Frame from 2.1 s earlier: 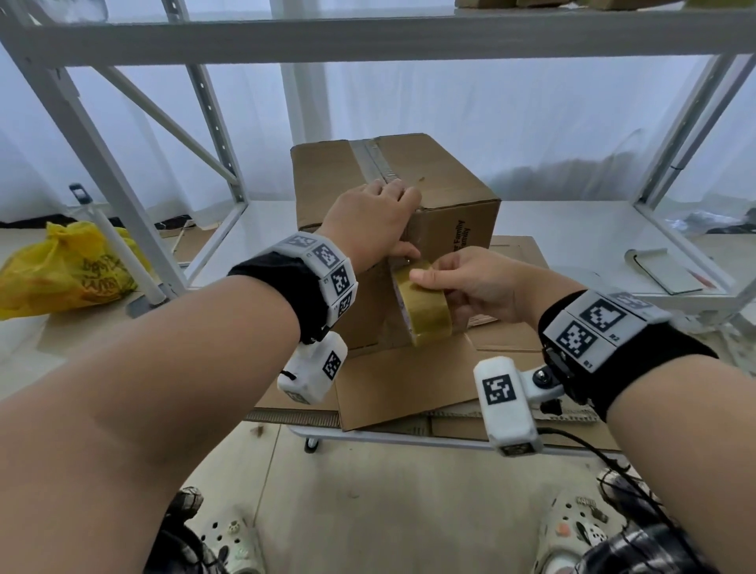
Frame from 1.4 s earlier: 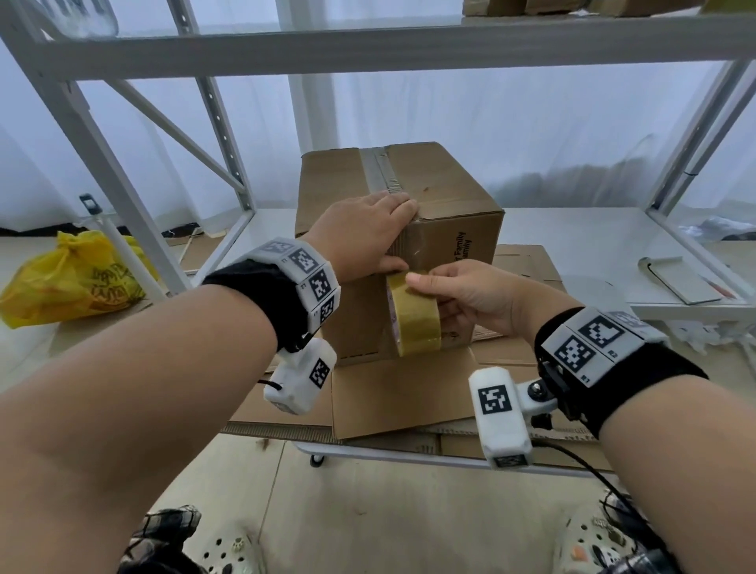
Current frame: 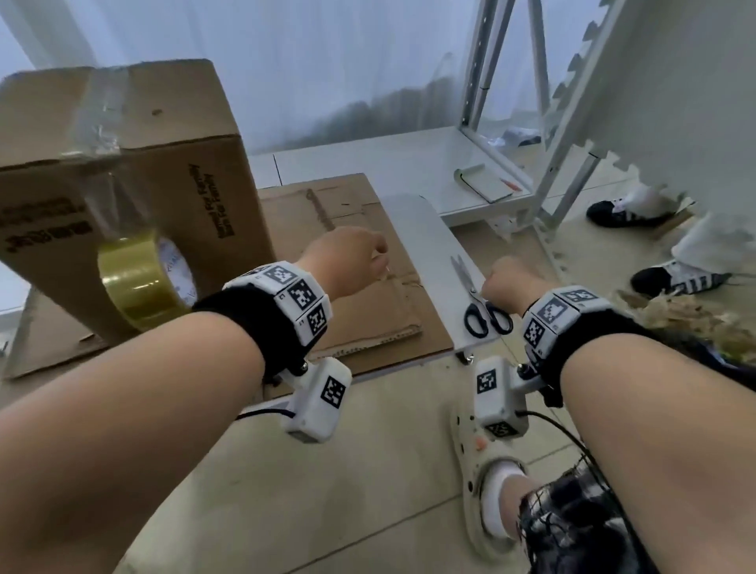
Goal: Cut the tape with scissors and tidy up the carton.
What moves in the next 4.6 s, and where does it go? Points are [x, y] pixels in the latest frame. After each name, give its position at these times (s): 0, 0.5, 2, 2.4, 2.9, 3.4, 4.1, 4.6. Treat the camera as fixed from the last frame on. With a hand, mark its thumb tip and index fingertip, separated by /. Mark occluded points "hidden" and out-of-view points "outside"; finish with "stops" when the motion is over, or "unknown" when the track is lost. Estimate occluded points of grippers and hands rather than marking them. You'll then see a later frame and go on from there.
yellowish packing tape roll: [148, 279] [148, 279] [119, 277] [119, 278] [121, 295] [113, 295] [105, 293] [118, 293]
black-handled scissors: [478, 303] [454, 284] [201, 212] [208, 233] [204, 232] [238, 237] [197, 218] [207, 218]
left hand: [387, 250]/[385, 248] [388, 260]/[385, 261] [107, 211]/[75, 195] [111, 221]/[90, 204] [121, 226]/[95, 210] [120, 237]/[108, 224] [116, 236]/[98, 217] [114, 230]/[85, 227]
right hand: [484, 275]/[493, 296] [455, 294]/[477, 277] [190, 244]/[205, 229] [204, 265]/[226, 253] [207, 264]/[225, 249] [238, 270]/[256, 256] [199, 250]/[217, 233] [219, 255]/[230, 234]

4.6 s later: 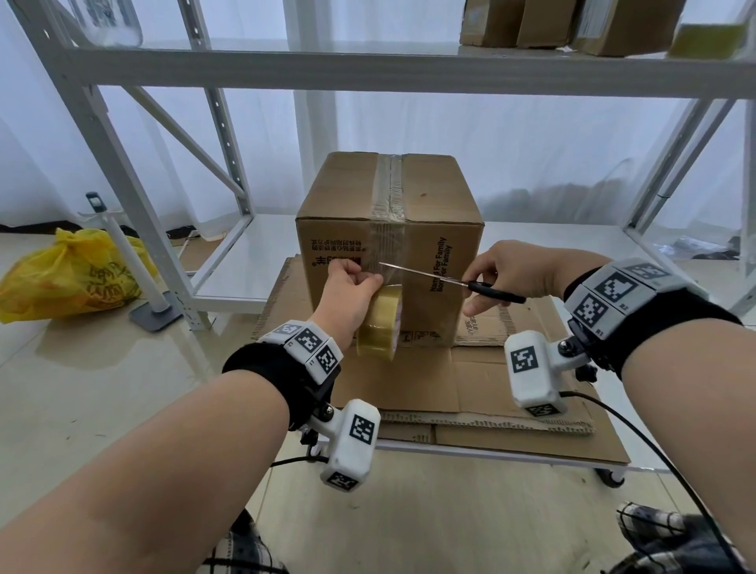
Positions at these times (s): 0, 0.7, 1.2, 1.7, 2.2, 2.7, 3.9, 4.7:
yellowish packing tape roll: [380, 321] [379, 324] [377, 342] [493, 364] [574, 312] [598, 312] stops
black-handled scissors: [458, 283] [440, 280] [450, 308] [624, 377] [647, 398] [647, 400] hidden hidden
left hand: [379, 273]/[362, 266] [381, 278]/[362, 269] [385, 296]/[365, 278] [516, 357]/[515, 309] [581, 343]/[648, 320] [590, 335]/[646, 319] [372, 198]/[375, 181] [378, 223]/[375, 204]
right hand: [458, 312]/[462, 297] [439, 308]/[443, 295] [448, 335]/[454, 321] [587, 386]/[619, 392] [628, 422]/[667, 423] [632, 421]/[664, 418] [417, 219]/[412, 199] [381, 244]/[391, 213]

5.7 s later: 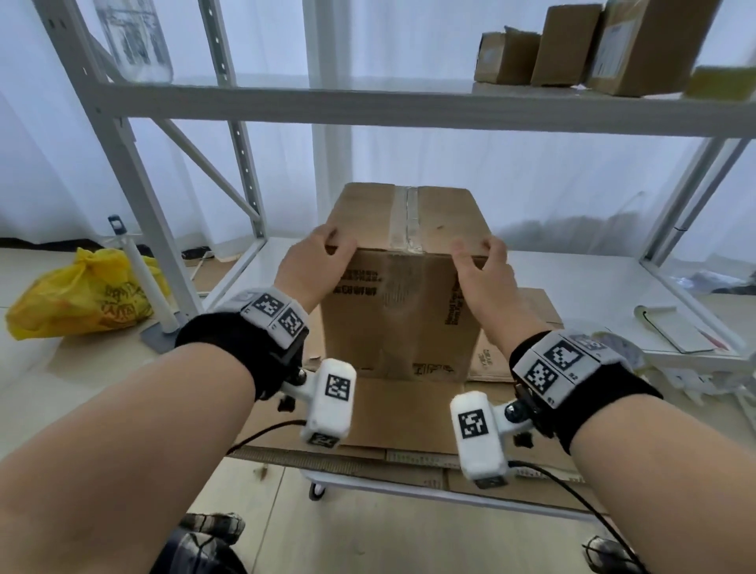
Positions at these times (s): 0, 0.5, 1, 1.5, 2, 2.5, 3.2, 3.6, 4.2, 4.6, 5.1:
brown carton with black sheep logo: [404, 275] [377, 313] [383, 321] [382, 321] [357, 331] [380, 343] [356, 302] [344, 142] [364, 274] [373, 277] [392, 303]
left hand: [353, 232]/[336, 223] [357, 282]/[331, 318] [393, 257]/[395, 245] [383, 247]/[386, 239] [275, 230]/[250, 231] [366, 271]/[365, 250] [207, 190]/[191, 210] outside/[76, 21] [230, 224]/[210, 266] [152, 229]/[240, 273] [231, 178]/[231, 184]
right hand: [456, 238]/[479, 236] [446, 251]/[470, 239] [448, 252]/[468, 243] [451, 252]/[467, 243] [416, 247]/[467, 223] [429, 260]/[432, 247] [425, 173]/[456, 211] [478, 141]/[479, 98] [435, 281]/[467, 267] [445, 319]/[465, 297] [492, 204]/[532, 222]

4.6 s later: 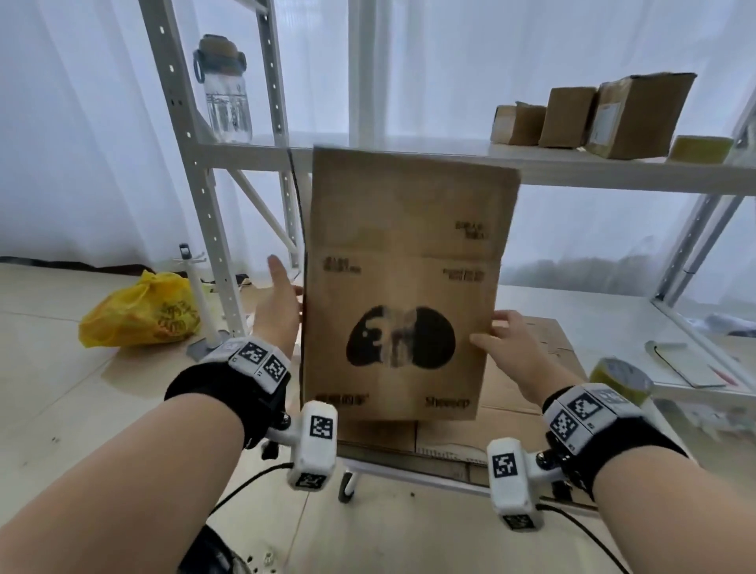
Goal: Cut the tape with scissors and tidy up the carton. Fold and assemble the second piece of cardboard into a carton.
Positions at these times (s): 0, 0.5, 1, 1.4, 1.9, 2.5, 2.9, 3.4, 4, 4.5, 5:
brown carton with black sheep logo: [402, 302] [418, 325] [404, 322] [385, 317] [399, 312] [326, 289] [223, 263] [241, 383] [243, 357] [226, 337] [226, 337]
left hand: [265, 251]/[312, 287] [332, 219]/[319, 222] [355, 216]/[310, 194] [308, 196]/[257, 208] [342, 207]/[308, 183] [247, 225]/[238, 229] [122, 213]/[115, 204] [174, 342]/[175, 338] [175, 338]/[174, 323] [307, 266]/[307, 259] [460, 361]/[450, 345]
right hand: [467, 328]/[483, 313] [503, 241]/[535, 256] [476, 245]/[500, 232] [376, 204]/[394, 227] [433, 254]/[458, 233] [363, 235]/[364, 225] [253, 224]/[252, 214] [260, 339]/[261, 336] [234, 345]/[230, 329] [363, 289]/[365, 295] [550, 376]/[557, 381]

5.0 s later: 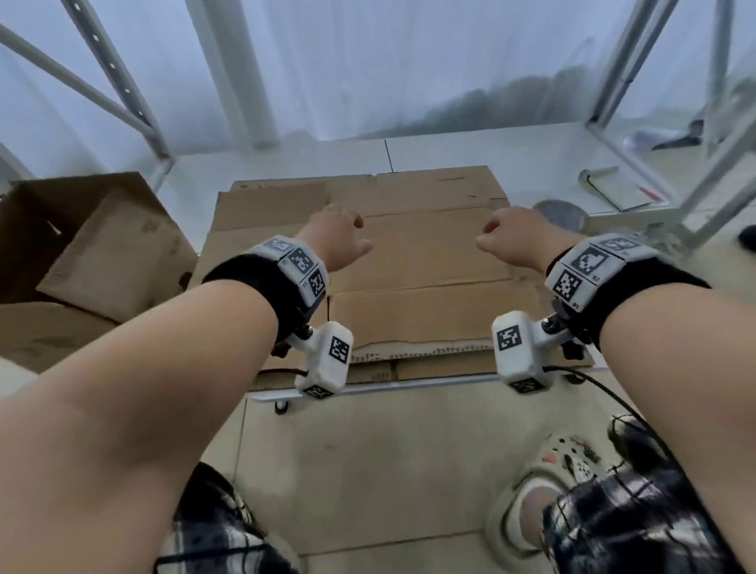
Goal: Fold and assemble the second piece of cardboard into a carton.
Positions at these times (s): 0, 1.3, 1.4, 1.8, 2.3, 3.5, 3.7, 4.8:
brown cardboard carton with torn label: [378, 266] [353, 257] [351, 257] [345, 256] [335, 249] [364, 222] [350, 208] [328, 98]
left hand: [371, 244]/[358, 224] [419, 362]/[416, 263] [422, 355]/[422, 256] [407, 318]/[397, 309] [380, 298]/[355, 289] [272, 217]/[185, 83] [185, 174]/[78, 30] outside
right hand: [481, 239]/[490, 242] [503, 226]/[519, 243] [509, 216]/[516, 235] [482, 266]/[505, 260] [432, 309]/[418, 276] [411, 160]/[367, 149] [393, 124]/[347, 114] outside

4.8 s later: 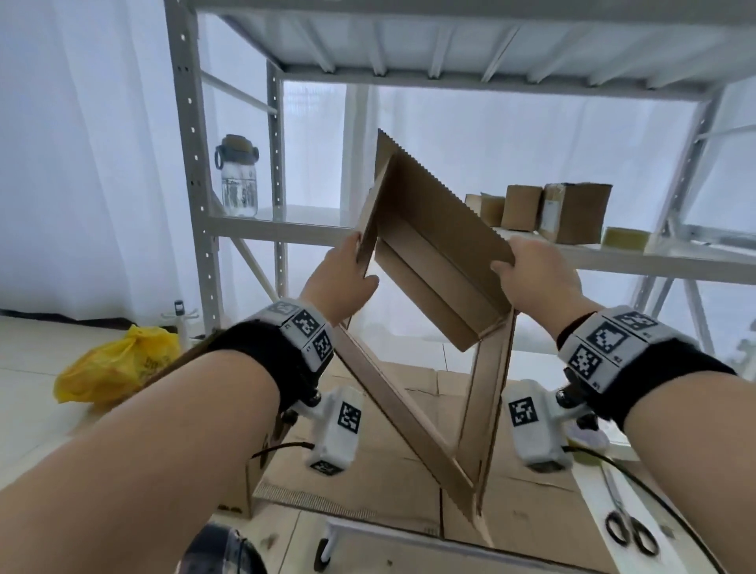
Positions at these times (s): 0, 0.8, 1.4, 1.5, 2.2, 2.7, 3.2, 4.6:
brown cardboard carton with torn label: [425, 325] [441, 331] [435, 375] [437, 379] [412, 392] [398, 385] [392, 380] [438, 382]
left hand: [375, 272]/[368, 244] [366, 332]/[356, 336] [362, 301]/[353, 310] [356, 302]/[344, 313] [384, 297]/[353, 277] [387, 305]/[346, 269] [437, 405]/[414, 345] [364, 346]/[385, 360]
right hand: [493, 256]/[496, 252] [547, 253]/[546, 245] [548, 284]/[548, 285] [553, 294]/[552, 301] [511, 323]/[499, 319] [494, 299]/[491, 301] [497, 320]/[488, 306] [522, 321]/[550, 313]

